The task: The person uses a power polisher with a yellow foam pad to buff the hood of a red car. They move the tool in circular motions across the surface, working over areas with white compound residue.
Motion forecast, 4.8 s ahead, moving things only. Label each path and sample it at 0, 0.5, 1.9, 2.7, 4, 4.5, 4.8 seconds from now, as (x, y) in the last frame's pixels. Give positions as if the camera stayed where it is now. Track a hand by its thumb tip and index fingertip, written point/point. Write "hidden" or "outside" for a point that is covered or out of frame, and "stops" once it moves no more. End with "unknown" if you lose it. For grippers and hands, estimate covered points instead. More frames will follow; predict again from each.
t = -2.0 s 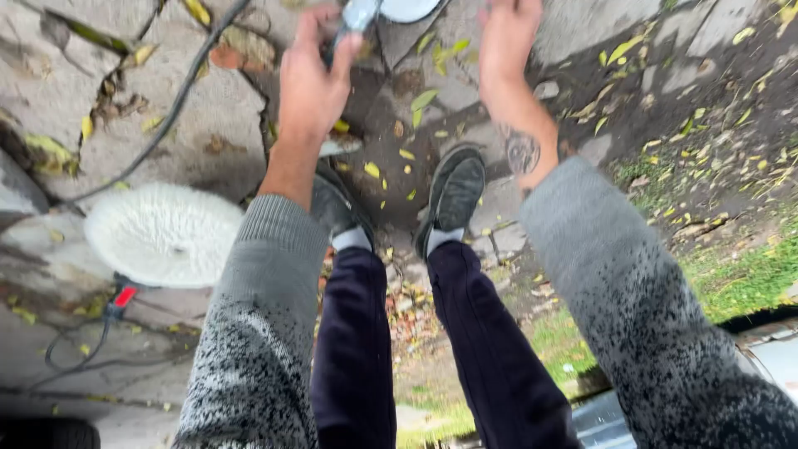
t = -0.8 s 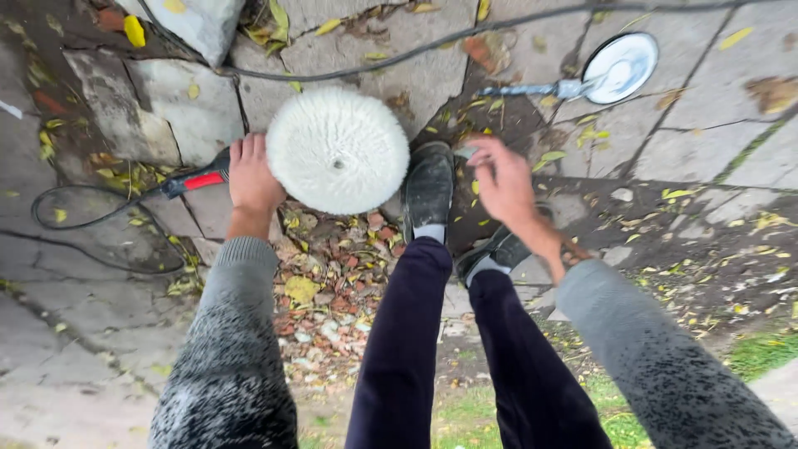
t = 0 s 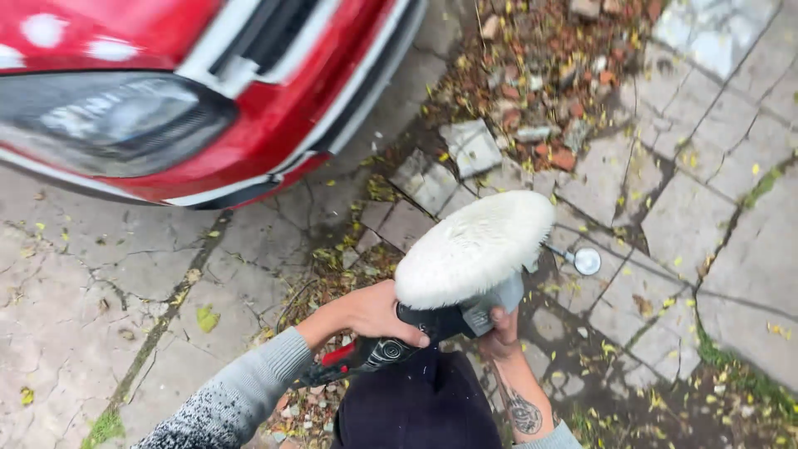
power polisher with round buffing pad: (443, 306) (243, 308) outside outside outside outside outside
left hand: (424, 340)/(445, 292) (285, 402)/(284, 370) outside outside outside/(5, 225) outside outside
right hand: (491, 311)/(488, 260) (311, 200)/(318, 181) outside outside outside outside outside

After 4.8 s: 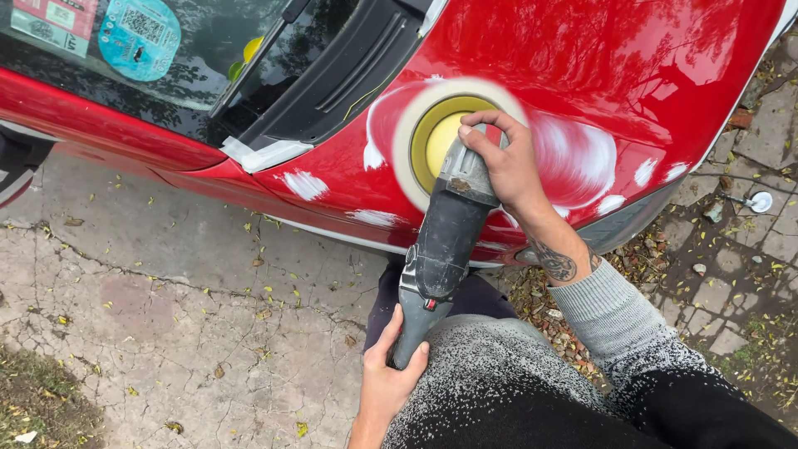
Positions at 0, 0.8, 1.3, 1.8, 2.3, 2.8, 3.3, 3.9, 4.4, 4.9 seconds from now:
power polisher with round buffing pad: (454, 218) (447, 226) (498, 225) (529, 227) (506, 224) (436, 224) (390, 227) (432, 234) (484, 246) (514, 259)
left hand: (425, 346)/(400, 306) (422, 358)/(393, 319) (457, 345)/(433, 302) (477, 337)/(458, 291) (456, 339)/(434, 293) (405, 348)/(380, 304) (369, 353)/(343, 311) (388, 356)/(367, 311) (422, 356)/(407, 307) (436, 359)/(428, 307)
right hand: (464, 131)/(462, 128) (455, 142)/(453, 138) (526, 141)/(520, 137) (568, 151)/(560, 147) (541, 143)/(536, 141) (446, 136)/(444, 132) (394, 135)/(394, 129) (454, 152)/(452, 146) (527, 169)/(521, 165) (571, 194)/(562, 187)

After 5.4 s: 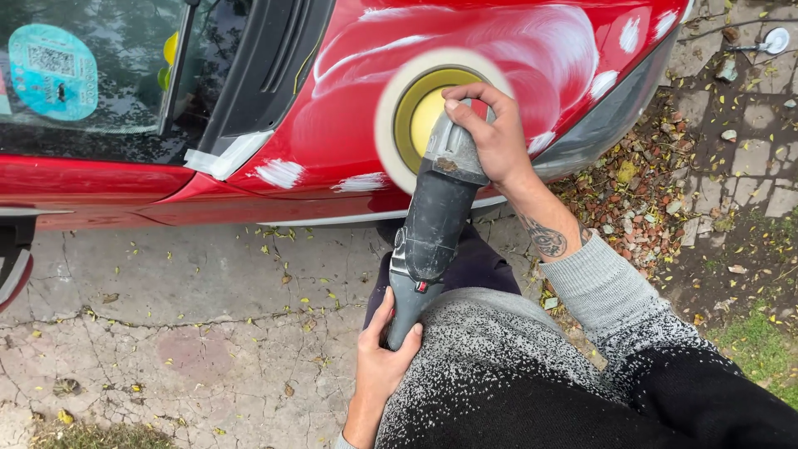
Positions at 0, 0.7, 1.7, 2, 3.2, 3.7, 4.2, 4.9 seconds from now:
power polisher with round buffing pad: (443, 200) (370, 213) (457, 197) (494, 191) (393, 205) (350, 216) (435, 188) (550, 145)
left hand: (419, 327)/(390, 287) (384, 343)/(346, 310) (429, 326)/(402, 284) (451, 315)/(430, 267) (412, 326)/(377, 295) (409, 319)/(371, 298) (476, 302)/(433, 277) (557, 282)/(511, 250)
right hand: (451, 104)/(447, 101) (342, 122)/(342, 118) (475, 106)/(469, 102) (537, 98)/(525, 92) (368, 107)/(368, 110) (282, 139)/(288, 136) (390, 96)/(389, 99) (569, 32)/(550, 40)

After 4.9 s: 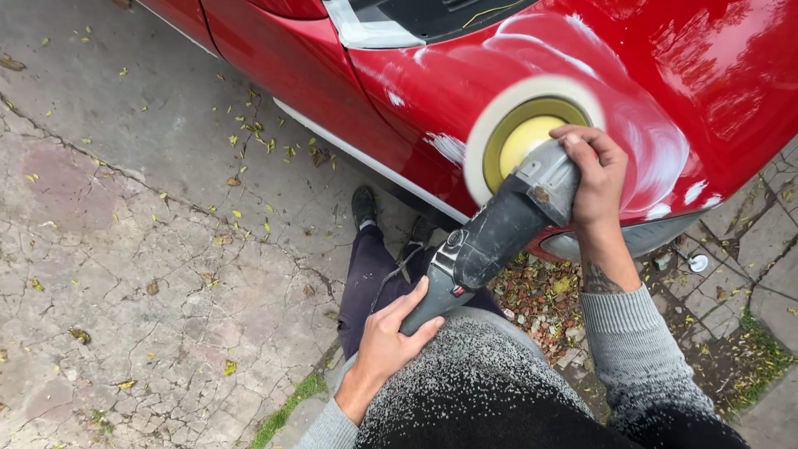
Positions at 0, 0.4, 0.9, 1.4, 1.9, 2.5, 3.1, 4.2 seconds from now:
power polisher with round buffing pad: (509, 215) (458, 212) (428, 218) (487, 231) (485, 231) (400, 216) (467, 241) (420, 203)
left hand: (441, 323)/(425, 275) (417, 322)/(393, 283) (411, 320)/(382, 286) (438, 325)/(419, 291) (436, 319)/(418, 285) (394, 298)/(366, 270) (435, 321)/(414, 290) (394, 326)/(360, 283)
right hand: (575, 146)/(559, 142) (496, 123)/(486, 124) (428, 138)/(427, 136) (523, 167)/(520, 165) (529, 177)/(527, 174) (375, 158)/(380, 152) (499, 184)/(500, 180) (439, 87)/(434, 91)

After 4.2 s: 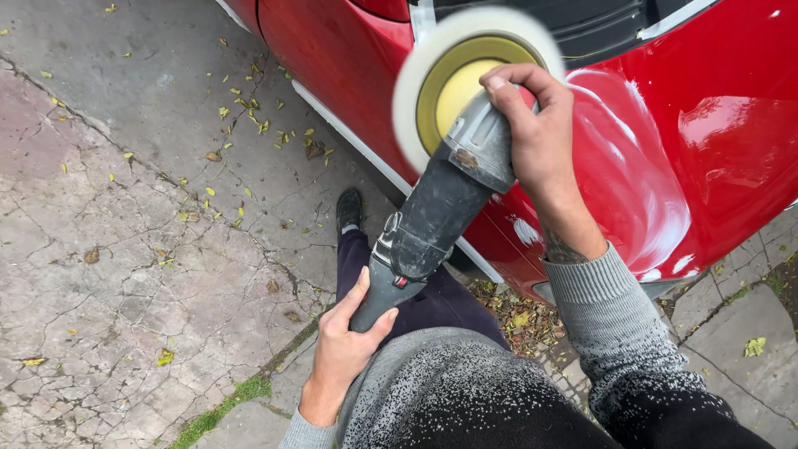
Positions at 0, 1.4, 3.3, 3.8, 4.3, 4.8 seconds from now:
power polisher with round buffing pad: (446, 193) (332, 197) (343, 178) (442, 118) (421, 78) (268, 145)
left hand: (393, 314)/(366, 265) (309, 357)/(269, 316) (321, 349)/(272, 313) (369, 283)/(333, 225) unknown
right hand: (496, 80)/(486, 85) (337, 61)/(323, 68) (367, 30)/(343, 43) outside outside outside

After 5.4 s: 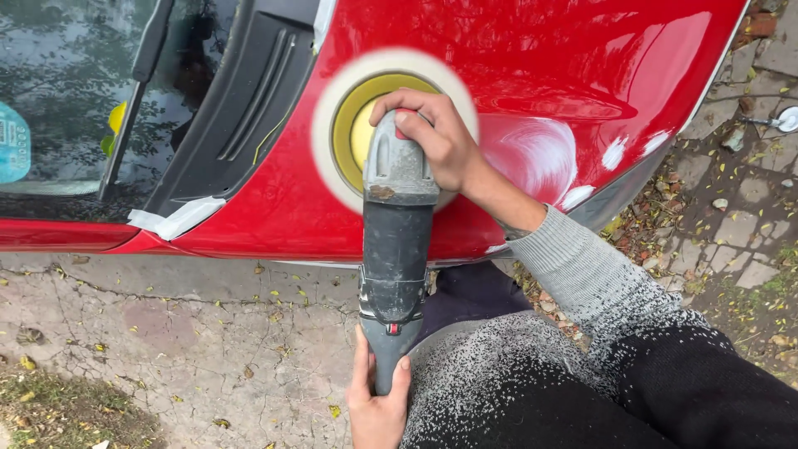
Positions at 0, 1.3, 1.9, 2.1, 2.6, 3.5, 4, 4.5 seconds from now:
power polisher with round buffing pad: (398, 224) (364, 183) (498, 203) (533, 211) (392, 193) (535, 180) (376, 198) (344, 221)
left hand: (404, 362)/(356, 325) (378, 338)/(323, 303) (456, 338)/(417, 286) (478, 339)/(441, 285) (355, 374)/(295, 321) (479, 326)/(431, 257) (356, 373)/(294, 324) (367, 367)/(308, 339)
right hand: (402, 121)/(377, 126) (373, 65)/(344, 76) (556, 102)/(519, 106) (597, 124)/(562, 120) (422, 71)/(397, 89) (588, 81)/(550, 89) (405, 78)/(377, 93) (338, 114)/(317, 128)

